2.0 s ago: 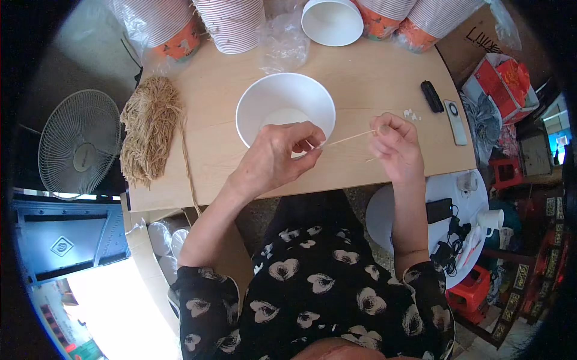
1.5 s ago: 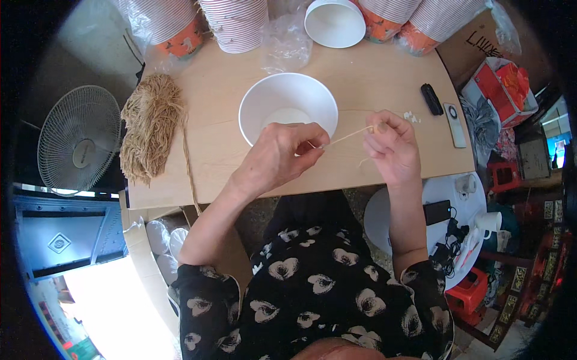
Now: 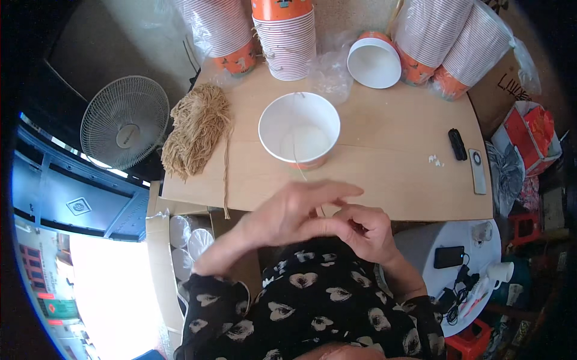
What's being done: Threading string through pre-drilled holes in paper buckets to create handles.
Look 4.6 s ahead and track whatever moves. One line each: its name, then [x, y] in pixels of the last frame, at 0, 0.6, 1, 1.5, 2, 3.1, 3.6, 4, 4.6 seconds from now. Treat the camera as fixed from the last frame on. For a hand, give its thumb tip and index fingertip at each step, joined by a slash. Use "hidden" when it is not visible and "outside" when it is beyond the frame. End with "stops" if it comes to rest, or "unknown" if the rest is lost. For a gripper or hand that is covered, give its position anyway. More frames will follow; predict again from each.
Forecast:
orange paper bucket: [299, 130] [299, 130] [308, 133] [313, 127] [305, 131] [312, 135] [313, 129] stops
piece of twine: [305, 175] [295, 171] [301, 124] [279, 129] [295, 129] [309, 149] [302, 133] [310, 133] [311, 133]
left hand: [348, 227]/[355, 191] [304, 219]/[306, 214] [246, 184]/[248, 180] [235, 155]/[236, 150] [285, 173]/[284, 169] [303, 191]/[305, 184] [292, 162]/[289, 157] [307, 163]/[305, 157] [308, 161]/[305, 156]
right hand: [334, 227]/[335, 223] [347, 194]/[346, 181] [336, 173]/[331, 161] [346, 165]/[341, 155] [327, 162]/[324, 154] [317, 186]/[319, 188] [324, 163]/[321, 149] [329, 160]/[326, 151] [328, 160]/[326, 151]

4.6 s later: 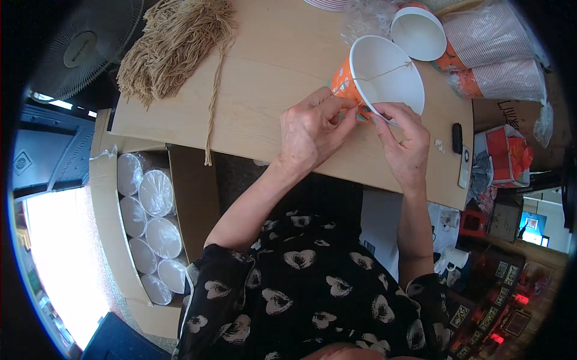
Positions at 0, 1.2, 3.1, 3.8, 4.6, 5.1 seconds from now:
orange paper bucket: [380, 77] [392, 74] [383, 72] stops
piece of twine: [368, 79] [355, 72] [368, 69] [368, 72] [355, 75] [349, 81]
left hand: [351, 111]/[350, 104] [317, 72]/[322, 67] [342, 79]/[345, 72] [347, 79]/[347, 84] [344, 77]/[348, 68] [347, 75]/[342, 78]
right hand: [374, 118]/[377, 107] [381, 97]/[378, 94] [369, 74]/[366, 77] [376, 71]/[369, 73] [357, 74]/[353, 81] [371, 60]/[368, 53]

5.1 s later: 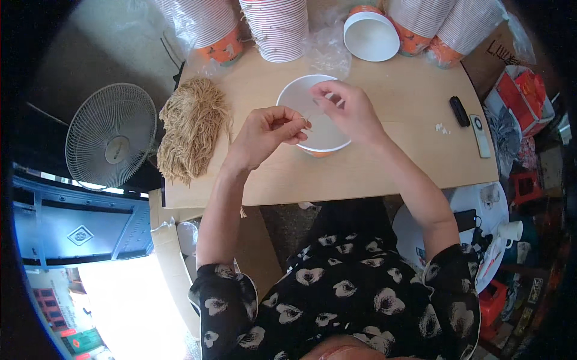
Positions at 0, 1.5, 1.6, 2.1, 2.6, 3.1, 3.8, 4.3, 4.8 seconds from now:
piece of twine: [308, 124] [317, 126] [320, 126] [320, 125] [316, 125] [317, 127] [320, 125] [322, 120] [351, 99]
left hand: [302, 122]/[304, 124] [308, 124]/[311, 122] [309, 125]/[313, 122] [313, 131]/[314, 126] [310, 129]/[313, 126] [313, 133]/[311, 130] [314, 134]/[312, 127] [314, 134]/[314, 119] [296, 148]/[293, 140]
right hand: [318, 98]/[315, 94] [321, 126]/[319, 125] [323, 125]/[321, 125] [324, 124]/[322, 126] [323, 123]/[319, 117] [323, 128]/[321, 125] [324, 123]/[321, 121] [325, 119]/[324, 120] [356, 128]/[357, 126]

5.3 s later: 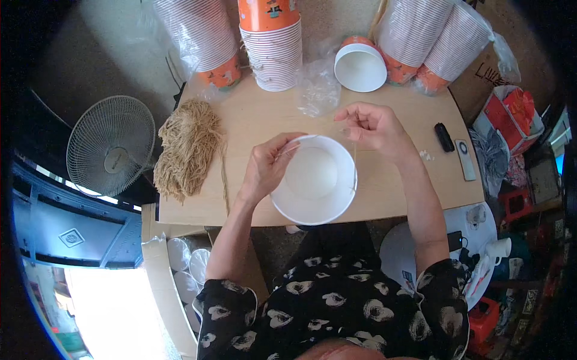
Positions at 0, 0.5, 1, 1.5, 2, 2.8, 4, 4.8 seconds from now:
orange paper bucket: [313, 179] [323, 203] [282, 124] outside [273, 8] [266, 11] stops
piece of twine: [354, 157] [364, 214] [345, 106] outside hidden hidden hidden hidden
orange paper bucket: [361, 67] [361, 67] [361, 67] [361, 67] [361, 67] [361, 68] [356, 154] [334, 195]
left hand: [296, 146]/[298, 132] [287, 181]/[286, 142] [232, 136]/[234, 97] outside outside [338, 70]/[333, 65] [301, 128]/[311, 148] [314, 205]/[318, 191]
right hand: [343, 135]/[336, 122] [346, 168]/[345, 161] [361, 111]/[349, 95] outside [295, 1]/[286, 6] [383, 77]/[390, 78] [357, 190]/[385, 127] [328, 212]/[368, 155]

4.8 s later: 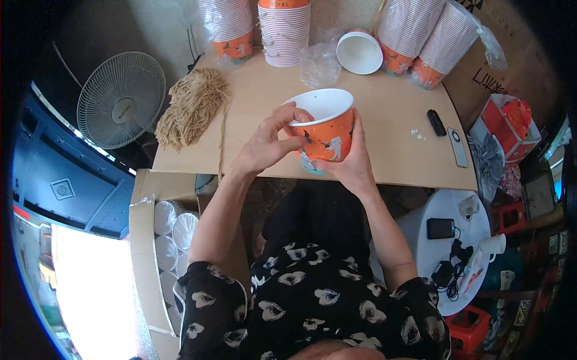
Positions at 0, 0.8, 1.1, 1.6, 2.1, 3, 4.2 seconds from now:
orange paper bucket: [322, 128] [289, 111] [296, 107] [290, 111] [272, 118] stops
piece of twine: hidden hidden hidden [222, 139] [227, 137] [300, 201] [282, 196]
left hand: [303, 142]/[308, 128] [279, 143]/[289, 132] [264, 141]/[265, 122] [222, 142]/[218, 143] [228, 152]/[226, 153] [303, 235]/[301, 234] [277, 197]/[278, 194]
right hand: [317, 161]/[357, 111] [293, 152]/[328, 108] [301, 147]/[324, 115] [301, 151]/[318, 123] [307, 169]/[308, 156] [296, 184]/[289, 192] [285, 197]/[285, 205]

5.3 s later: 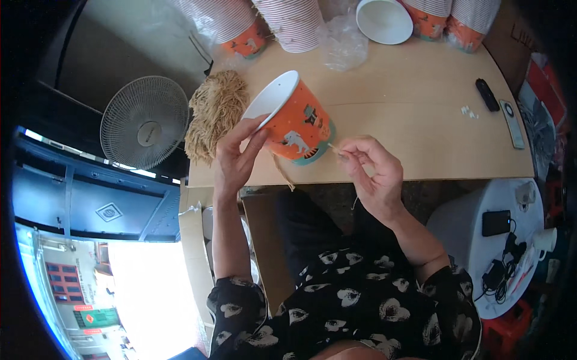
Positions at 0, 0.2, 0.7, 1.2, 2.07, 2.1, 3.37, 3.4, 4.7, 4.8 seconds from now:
orange paper bucket: [290, 119] [299, 118] [299, 114] [279, 115] [289, 115] [289, 114] [294, 115] [293, 116] [304, 118] [302, 118]
piece of twine: [337, 150] [317, 141] [314, 131] [301, 124] [329, 140] [330, 140] [337, 149] [337, 150] [344, 156] [339, 154]
left hand: [266, 135]/[269, 118] [261, 131]/[263, 108] [272, 139]/[267, 107] [282, 137]/[280, 114] [310, 149]/[314, 123] [310, 149]/[313, 123] [311, 154]/[318, 127] [311, 155]/[319, 127] [304, 146]/[314, 131] [304, 139]/[313, 127]
right hand: [343, 155]/[345, 150] [325, 145]/[325, 140] [319, 136]/[324, 130] [307, 130]/[311, 126] [331, 142]/[331, 140] [331, 143]/[331, 140] [336, 144]/[334, 145] [335, 145]/[334, 146] [345, 164]/[349, 163] [342, 161]/[348, 160]

